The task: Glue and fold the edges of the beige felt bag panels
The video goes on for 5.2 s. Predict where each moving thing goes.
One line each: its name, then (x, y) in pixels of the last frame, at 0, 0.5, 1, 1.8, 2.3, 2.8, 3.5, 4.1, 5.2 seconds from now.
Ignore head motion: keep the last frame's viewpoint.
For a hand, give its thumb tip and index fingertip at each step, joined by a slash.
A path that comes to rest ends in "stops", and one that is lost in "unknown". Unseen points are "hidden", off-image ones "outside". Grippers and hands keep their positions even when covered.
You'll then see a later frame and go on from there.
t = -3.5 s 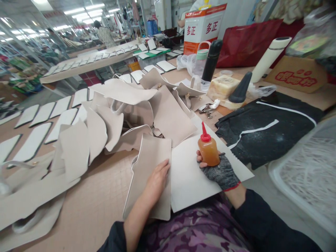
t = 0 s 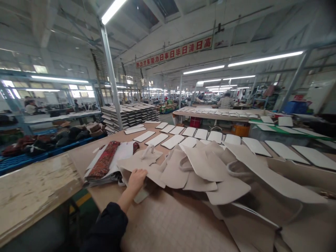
beige felt bag panel: (143, 183) (154, 181) outside outside outside outside outside outside outside
left hand: (143, 177)/(149, 175) (146, 172)/(147, 167) (220, 243)/(215, 234) outside outside outside outside outside outside

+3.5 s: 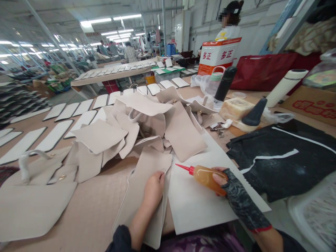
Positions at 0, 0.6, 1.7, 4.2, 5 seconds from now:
amber glue bottle with red nozzle: (209, 178) (196, 170) (196, 178) (207, 164) (207, 164)
left hand: (164, 175)/(166, 176) (164, 174)/(167, 176) (166, 175)/(167, 174) (141, 195)/(142, 179) (127, 217)/(126, 209)
right hand: (215, 173)/(214, 170) (200, 167)/(202, 163) (201, 172)/(204, 170) (219, 175)/(226, 165) (155, 190)/(158, 179)

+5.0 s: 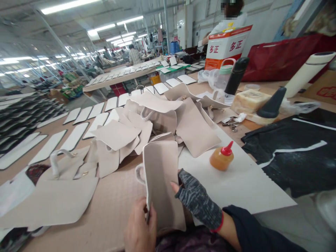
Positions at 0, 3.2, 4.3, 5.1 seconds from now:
amber glue bottle with red nozzle: (222, 158) (222, 158) (232, 172) (221, 173)
beige felt bag panel: (163, 185) (129, 122) stops
beige felt bag panel: (55, 201) (170, 183) (171, 187) (171, 185)
left hand: (148, 207)/(146, 199) (184, 181)/(182, 183) (184, 180)/(186, 173) (184, 173)/(187, 173)
right hand: (172, 182)/(174, 173) (191, 192)/(191, 184) (237, 169)/(231, 159) (226, 170)/(226, 164)

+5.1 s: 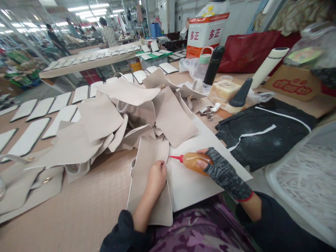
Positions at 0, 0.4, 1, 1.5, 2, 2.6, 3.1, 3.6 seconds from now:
amber glue bottle with red nozzle: (196, 162) (193, 155) (195, 156) (200, 173) (207, 192) (216, 194) (214, 143) (201, 141)
left hand: (164, 166)/(167, 166) (164, 165)/(167, 165) (165, 165)/(167, 164) (165, 165)/(168, 165) (165, 165)/(168, 164) (165, 165)/(168, 165) (167, 188)/(174, 179) (155, 189)/(161, 179)
right hand: (200, 160)/(200, 153) (197, 151)/(197, 146) (199, 151)/(197, 148) (204, 165)/(201, 162) (209, 182)/(204, 177) (217, 178)/(211, 179) (220, 148)/(208, 144) unknown

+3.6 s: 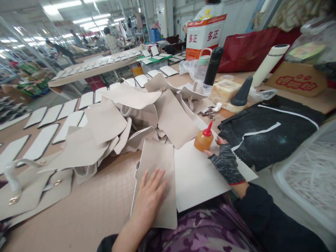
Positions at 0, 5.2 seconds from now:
beige felt bag panel: (156, 182) (75, 138)
beige felt bag panel: (22, 190) (145, 188)
left hand: (159, 189)/(165, 179) (157, 168)/(157, 167)

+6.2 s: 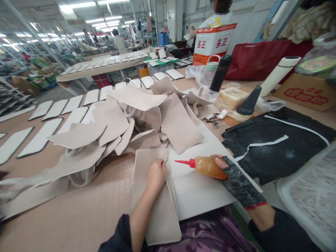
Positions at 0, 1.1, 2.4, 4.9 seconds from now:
amber glue bottle with red nozzle: hidden (191, 152) (201, 176) (202, 152)
left hand: (163, 163)/(165, 164) (164, 163)/(166, 163) (164, 163)/(166, 164) (137, 189)/(134, 184)

